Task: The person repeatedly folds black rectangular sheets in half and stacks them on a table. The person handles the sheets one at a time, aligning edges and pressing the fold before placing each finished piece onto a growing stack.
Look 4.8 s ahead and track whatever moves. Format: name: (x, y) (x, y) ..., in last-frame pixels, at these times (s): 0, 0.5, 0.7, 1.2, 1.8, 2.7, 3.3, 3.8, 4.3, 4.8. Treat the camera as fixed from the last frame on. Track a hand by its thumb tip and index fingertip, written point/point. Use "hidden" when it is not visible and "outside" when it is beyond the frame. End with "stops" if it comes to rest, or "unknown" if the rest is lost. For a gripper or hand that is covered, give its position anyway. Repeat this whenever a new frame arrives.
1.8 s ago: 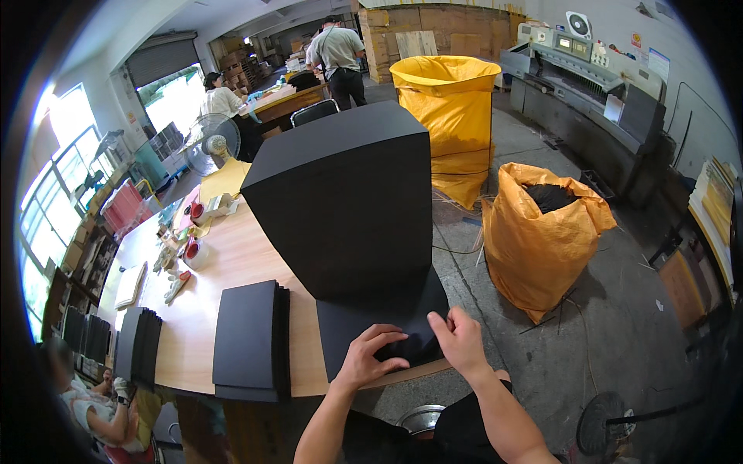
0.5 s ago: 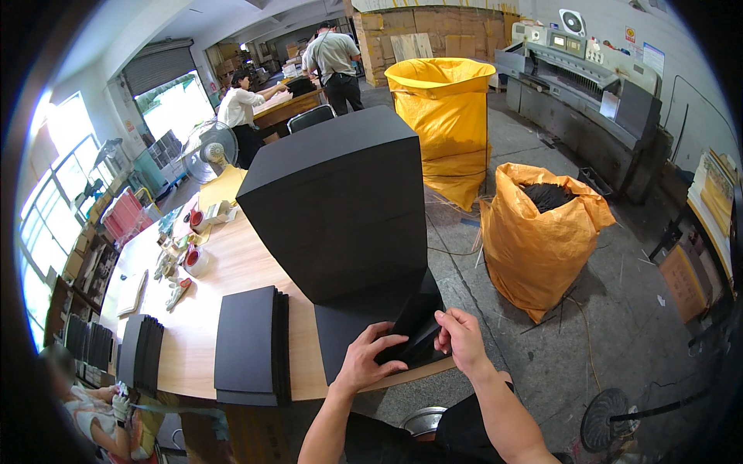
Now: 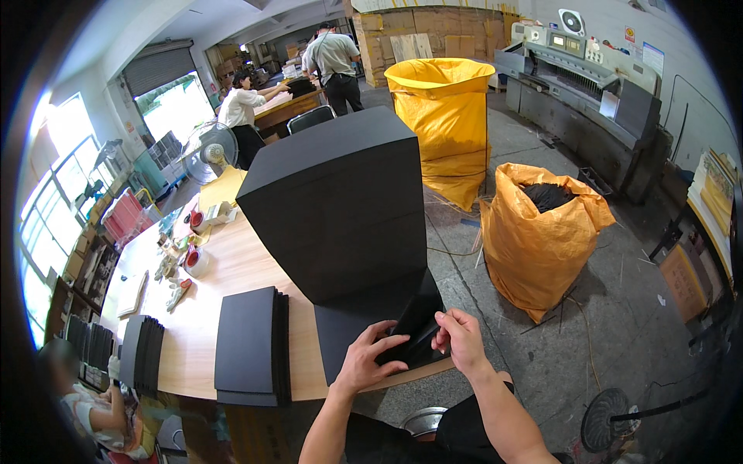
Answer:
batch of black sheets: (376, 333) (376, 332) (376, 333) (385, 328) (373, 358) (245, 346) stops
left hand: (403, 358)/(407, 336) (404, 360)/(405, 334) (403, 360)/(404, 334) (322, 384)/(323, 370) (338, 403)/(337, 395) (271, 388)/(280, 402) (393, 347)/(394, 339) (401, 362)/(396, 338) (403, 362)/(401, 335) (396, 349)/(396, 328)
right hand: (437, 313)/(443, 331) (443, 317)/(447, 334) (431, 355)/(437, 350) (413, 383)/(408, 362) (421, 377)/(413, 360) (456, 347)/(463, 341) (428, 321)/(444, 335) (435, 312)/(444, 330) stops

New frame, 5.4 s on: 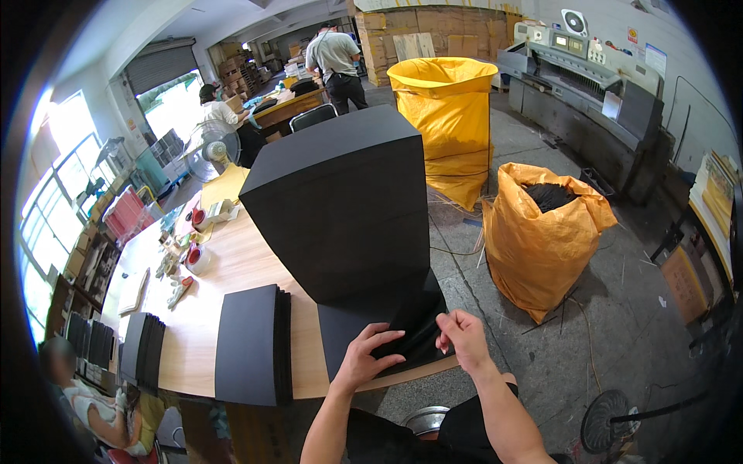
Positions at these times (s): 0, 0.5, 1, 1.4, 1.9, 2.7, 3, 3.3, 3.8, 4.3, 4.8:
batch of black sheets: (377, 326) (377, 326) (377, 326) (386, 326) (399, 348) (241, 340) stops
left hand: (404, 359)/(401, 332) (394, 346)/(402, 329) (406, 358)/(406, 332) (342, 373)/(352, 355) (354, 393)/(360, 392) (241, 379)/(247, 376) (253, 382)/(263, 396) (396, 348)/(396, 339) (399, 351)/(398, 335) (403, 360)/(398, 338) (408, 361)/(404, 336)
right hand: (440, 315)/(445, 333) (441, 316)/(444, 333) (438, 343)/(446, 343) (415, 380)/(411, 359) (422, 379)/(416, 361) (421, 370)/(410, 351) (454, 352)/(461, 349) (456, 343)/(472, 349) (431, 317)/(443, 333) (439, 311)/(449, 331) (440, 310)/(446, 329)

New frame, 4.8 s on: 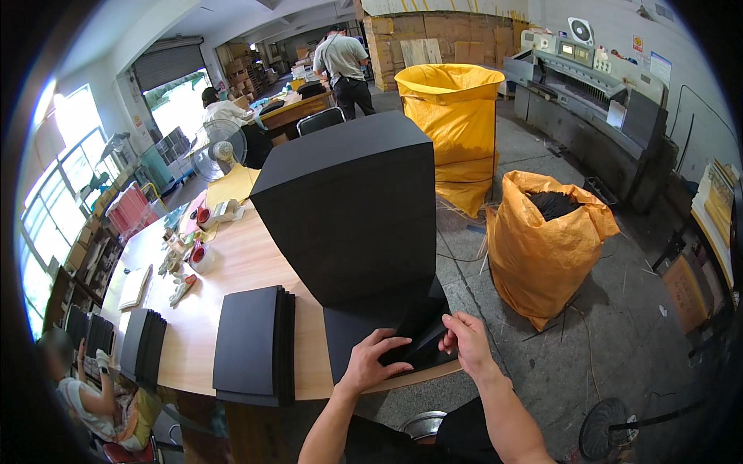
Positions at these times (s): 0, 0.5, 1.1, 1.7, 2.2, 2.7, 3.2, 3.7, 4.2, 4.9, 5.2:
batch of black sheets: (382, 328) (381, 328) (382, 329) (383, 329) (383, 329) (393, 329) (405, 351) (319, 366) (241, 347) (247, 341) (247, 341)
left hand: (412, 365)/(408, 340) (407, 362)/(404, 337) (410, 364)/(409, 339) (402, 352)/(405, 332) (410, 365)/(409, 339) (406, 375)/(422, 354) (356, 409)/(352, 402) (290, 422)/(289, 412) (237, 394)/(244, 390) (406, 349)/(406, 344) (406, 349)/(407, 344)
right hand: (445, 315)/(450, 333) (446, 319)/(450, 338) (446, 318)/(450, 336) (447, 321)/(447, 341) (447, 318)/(449, 336) (413, 387)/(411, 362) (419, 387)/(417, 366) (419, 383)/(412, 361) (418, 386)/(412, 362) (457, 350)/(473, 356) (433, 328)/(451, 342)

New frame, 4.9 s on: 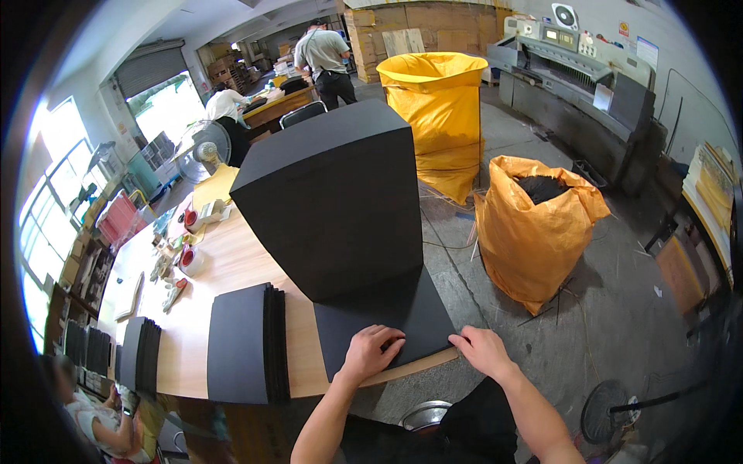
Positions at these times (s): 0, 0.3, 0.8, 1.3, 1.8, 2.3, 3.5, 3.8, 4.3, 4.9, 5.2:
batch of black sheets: (381, 321) (377, 319) (373, 318) (372, 320) (371, 320) (373, 320) (394, 339) (395, 347) (223, 335) (236, 339) (236, 339)
left hand: (399, 340)/(399, 335) (398, 340)/(399, 335) (407, 358)/(400, 332) (408, 354)/(406, 330) (400, 343)/(405, 324) (399, 342)/(405, 323) (346, 396)/(345, 389) (356, 391)/(361, 385) (228, 386)/(230, 377) (292, 378)/(299, 385) (394, 343)/(395, 338)
right hand: (450, 339)/(467, 344) (424, 318)/(444, 331) (432, 305)/(441, 323) (432, 306)/(440, 325) (431, 309)/(438, 327) (428, 314)/(437, 330) (413, 376)/(410, 357) (417, 373)/(412, 356) (407, 370)/(406, 348) (452, 341)/(463, 342) (447, 331)/(461, 341)

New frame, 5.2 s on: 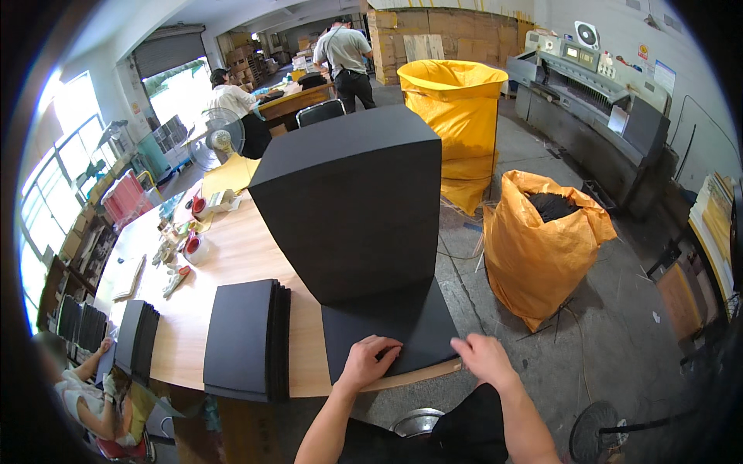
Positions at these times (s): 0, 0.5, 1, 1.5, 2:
left hand: (400, 350)/(401, 345) (406, 359)/(404, 345) stops
right hand: (454, 342)/(466, 353) (436, 322)/(447, 337) (449, 317)/(451, 335) (442, 316)/(446, 334) (439, 322)/(445, 339)

